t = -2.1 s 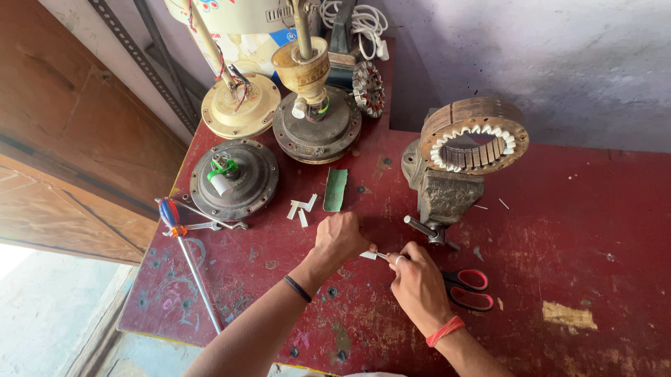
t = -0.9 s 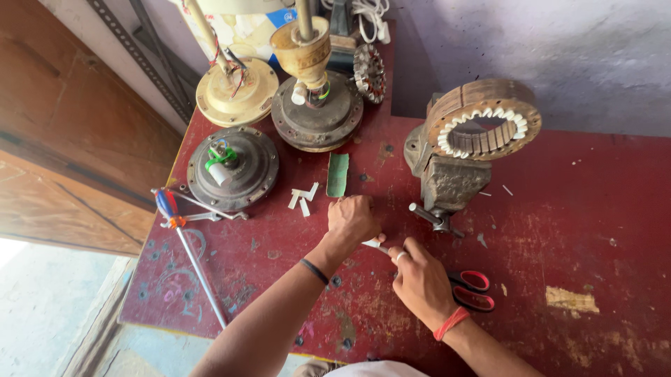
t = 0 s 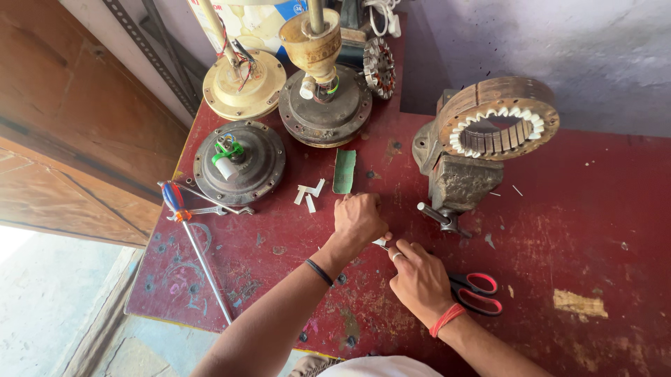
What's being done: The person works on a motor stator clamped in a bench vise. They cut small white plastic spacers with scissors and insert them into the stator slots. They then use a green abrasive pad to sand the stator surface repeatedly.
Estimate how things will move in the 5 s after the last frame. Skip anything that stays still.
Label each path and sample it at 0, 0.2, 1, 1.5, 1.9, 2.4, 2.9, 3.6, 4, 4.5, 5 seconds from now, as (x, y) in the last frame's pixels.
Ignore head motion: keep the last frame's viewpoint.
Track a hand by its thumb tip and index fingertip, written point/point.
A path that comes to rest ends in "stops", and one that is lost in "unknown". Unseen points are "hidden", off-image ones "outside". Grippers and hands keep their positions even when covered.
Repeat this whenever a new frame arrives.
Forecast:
red and black scissors: (454, 282) (459, 283) (468, 276) (464, 270) (458, 269) (459, 279) (473, 295) (459, 259) (453, 253) (448, 247) (449, 247)
left hand: (391, 238)/(376, 214) (388, 239)/(375, 219) (387, 271)/(383, 237) (387, 267)/(385, 238) (388, 270)/(385, 238) (390, 277)/(384, 244) (384, 254)/(373, 226) (373, 239)/(356, 226) (373, 239)/(365, 221) (389, 233)/(373, 216) (387, 227)/(376, 215)
right hand: (404, 269)/(396, 250) (406, 269)/(400, 253) (401, 245)/(408, 245) (402, 245)/(408, 245) (399, 245)/(404, 244) (401, 240)/(408, 244) (407, 243)/(413, 249) (409, 248)/(401, 237) (411, 250)/(400, 233) stops

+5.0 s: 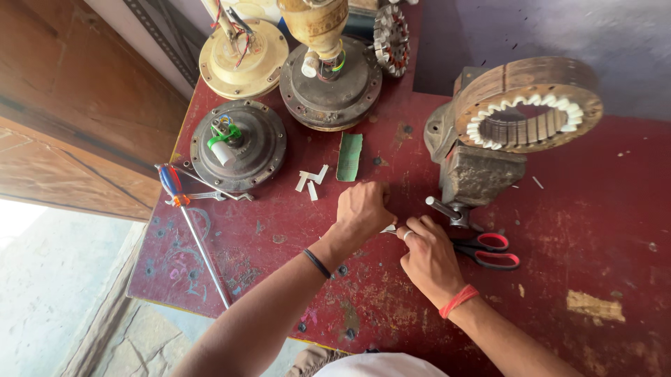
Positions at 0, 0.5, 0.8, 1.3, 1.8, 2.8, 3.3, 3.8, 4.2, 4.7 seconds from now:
red and black scissors: (459, 246) (501, 305) (502, 298) (491, 294) (488, 285) (474, 279) (551, 337) (539, 323) stops
small white plastic spacer: (388, 228) (387, 227) (393, 234) (394, 237) (388, 237) (391, 237) (392, 237) (396, 240) (393, 247) (417, 236)
left hand: (394, 220)/(383, 207) (389, 233)/(391, 221) (394, 270)/(396, 233) (401, 263)/(388, 242) (399, 247)/(379, 224) (406, 239)/(385, 209) (394, 251)/(382, 220) (389, 243)/(390, 225) (393, 250)/(393, 232) (412, 235)/(417, 211)
right hand: (415, 249)/(404, 231) (434, 269)/(428, 258) (435, 251)/(431, 248) (418, 241)/(422, 241) (414, 246)/(421, 248) (414, 237)/(419, 240) (481, 267)/(484, 269) (407, 266)/(415, 247) (402, 257)/(408, 246) (415, 246)/(417, 236)

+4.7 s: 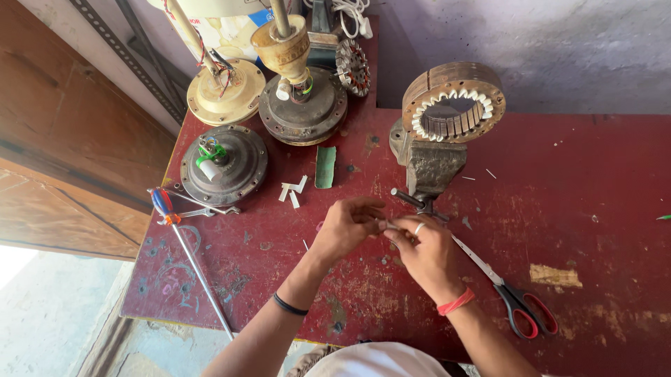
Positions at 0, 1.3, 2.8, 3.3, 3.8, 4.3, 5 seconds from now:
small white plastic spacer: (388, 224) (444, 160) (446, 145) (446, 144) (445, 143) (449, 154) (446, 151)
left hand: (383, 223)/(386, 203) (379, 192)/(375, 200) (378, 211)/(373, 213) stops
right hand: (388, 233)/(389, 224) (444, 169)/(450, 162) (447, 149)/(451, 151) (446, 148)/(450, 149) (443, 147)/(448, 147) (448, 166)/(457, 157) (446, 159)/(453, 152)

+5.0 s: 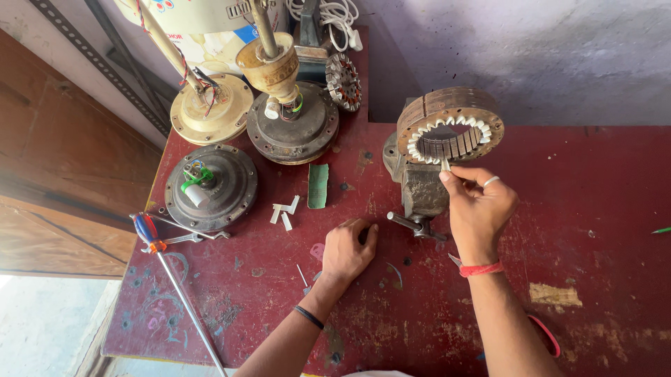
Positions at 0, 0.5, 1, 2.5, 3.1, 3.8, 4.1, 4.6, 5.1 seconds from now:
small white plastic spacer: (445, 165) (446, 163) (445, 162) (445, 163) (440, 161) (432, 160) (439, 160) stops
left hand: (375, 227)/(370, 228) (374, 227)/(369, 228) (375, 229)/(369, 229) (376, 228)/(369, 230) (376, 229)/(369, 230) (379, 232)/(372, 231) (349, 266)/(347, 258) (373, 254)/(357, 236) (392, 174)/(388, 151)
right hand: (445, 174)/(452, 167) (446, 167)/(459, 168) (443, 161)/(466, 165) (440, 170)/(452, 131) (436, 167)/(448, 132) (438, 161)/(450, 132) (459, 195)/(474, 164) (418, 245)/(436, 224) (403, 229)/(427, 217)

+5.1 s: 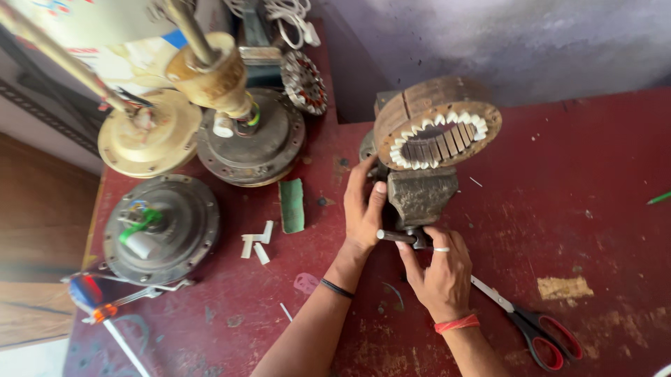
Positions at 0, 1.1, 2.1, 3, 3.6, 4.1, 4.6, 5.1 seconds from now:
metal vise handle: (409, 239) (409, 239) (409, 239) (409, 239) (407, 232) (401, 234) (388, 229) (384, 229)
left hand: (382, 183)/(374, 156) (381, 181)/(377, 155) (385, 238)/(382, 139) (409, 200)/(381, 132) (408, 202)/(379, 139) (406, 202)/(376, 139) (376, 179)/(373, 143) (346, 157)/(374, 131)
right hand: (401, 243)/(427, 227) (385, 242)/(448, 214) (367, 217)/(457, 167) (382, 217)/(441, 167) (434, 232)/(444, 251) (413, 235)/(431, 232) (420, 231)/(439, 225) (471, 197)/(469, 197)

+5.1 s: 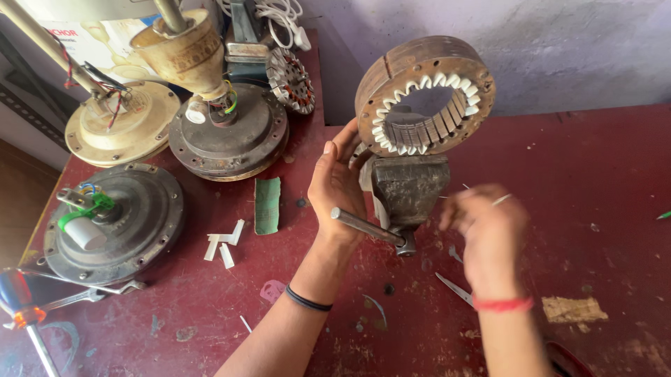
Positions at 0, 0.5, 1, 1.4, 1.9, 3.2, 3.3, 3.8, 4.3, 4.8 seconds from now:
green abrasive pad: (267, 205) (267, 205) (267, 205) (267, 205) (267, 205) (267, 205) (267, 205) (257, 193) (245, 207) (420, 138)
left hand: (325, 142)/(358, 116) (318, 120)/(372, 102) (341, 100)/(383, 85) (305, 87)/(380, 89) (310, 86)/(386, 89) (365, 146)/(360, 122) (371, 148)/(354, 118) (380, 156)/(358, 124) stops
right hand: (469, 194)/(467, 194) (468, 100)/(424, 89) (406, 124)/(415, 108) (405, 123)/(413, 109) (405, 122)/(414, 108) (431, 182)/(441, 155) (291, 238)/(288, 216) (258, 226)/(260, 221) (273, 232)/(281, 226) (419, 167)/(433, 163)

